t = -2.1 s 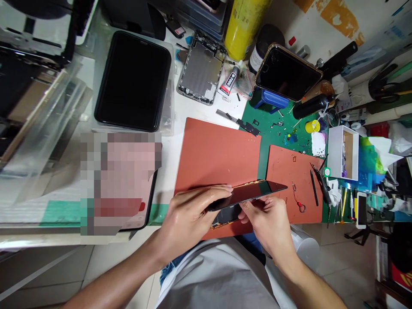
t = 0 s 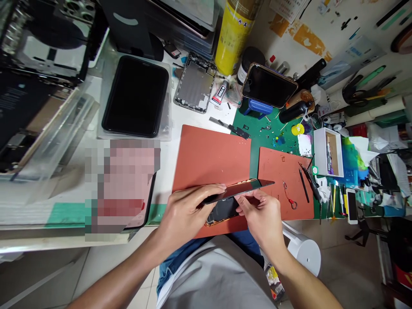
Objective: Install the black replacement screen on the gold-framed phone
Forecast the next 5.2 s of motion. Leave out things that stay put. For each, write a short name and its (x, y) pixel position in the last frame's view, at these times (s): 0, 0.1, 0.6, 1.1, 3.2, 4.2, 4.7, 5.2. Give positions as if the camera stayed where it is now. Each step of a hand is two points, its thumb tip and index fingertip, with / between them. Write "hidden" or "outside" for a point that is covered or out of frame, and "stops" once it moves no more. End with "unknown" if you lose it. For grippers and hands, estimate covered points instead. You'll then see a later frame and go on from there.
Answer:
small black connector cover plate: (239, 131) (239, 131) (239, 131) (239, 131) hidden (250, 204) (248, 193) (246, 192)
right hand: (238, 193)/(237, 200) (237, 194)/(235, 201) (236, 194)/(234, 202) (250, 186)/(251, 192) (251, 120)/(245, 125) (251, 237)/(244, 225) (247, 221)/(240, 205) (242, 213)/(237, 202)

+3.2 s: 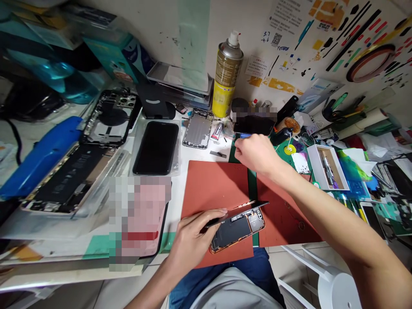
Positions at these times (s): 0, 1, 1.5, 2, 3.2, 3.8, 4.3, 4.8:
small black connector cover plate: hidden (252, 227) (250, 216) (248, 214) (244, 215) stops
right hand: (244, 150)/(240, 154) (254, 261)/(246, 249) (249, 244)/(242, 228) (245, 237)/(239, 226) (245, 234)/(238, 220) (249, 235)/(241, 219) stops

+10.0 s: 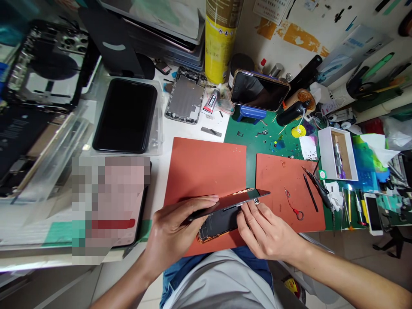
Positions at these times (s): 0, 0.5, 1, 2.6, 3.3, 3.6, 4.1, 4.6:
gray precision screwdriver: (319, 188) (319, 188) (319, 188) (320, 186) (339, 172) (288, 149) (273, 148) (320, 221)
left hand: (206, 211)/(216, 204) (207, 209)/(216, 203) (213, 207)/(215, 202) unknown
right hand: (245, 230)/(238, 215) (255, 235)/(248, 224) (263, 194)/(254, 196) (324, 193)/(318, 193) (359, 170)/(339, 170) (282, 147)/(301, 137) (268, 146)/(282, 137) (321, 213)/(337, 196)

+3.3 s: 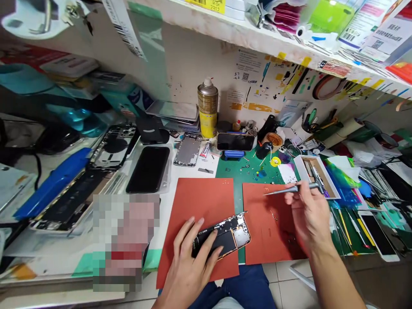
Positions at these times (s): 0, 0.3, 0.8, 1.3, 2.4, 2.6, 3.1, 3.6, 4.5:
gray precision screwdriver: (293, 190) (256, 178) (248, 178) (281, 229) (247, 238) (247, 239) (249, 241) (249, 241) (261, 222)
left hand: (212, 244)/(215, 232) (213, 244)/(216, 232) (214, 245)/(216, 234) (213, 247)/(216, 236) (212, 247)/(214, 246) (210, 247)/(214, 246) (210, 247)/(213, 246) (210, 247)/(213, 246) (220, 251)/(216, 239)
right hand: (304, 186)/(300, 188) (251, 176)/(266, 167) (244, 177)/(255, 169) (282, 223)/(298, 209) (248, 235)/(263, 225) (248, 235)/(263, 226) (248, 239)/(265, 228) (246, 241)/(264, 229) (266, 216)/(275, 204)

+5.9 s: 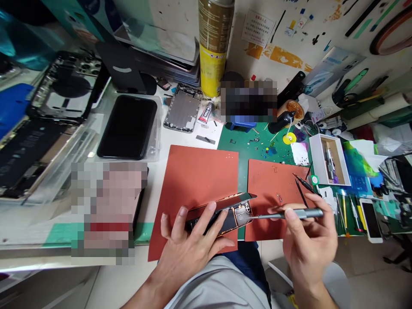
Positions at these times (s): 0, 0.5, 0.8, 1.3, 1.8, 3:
gray precision screwdriver: (288, 215) (277, 218) (276, 215) (273, 214) (265, 210) (263, 209)
right hand: (285, 210)/(304, 197) (262, 214)/(284, 215) (261, 211)/(280, 210) (262, 210)/(278, 206) (256, 210)/(260, 203) (257, 207)/(256, 208)

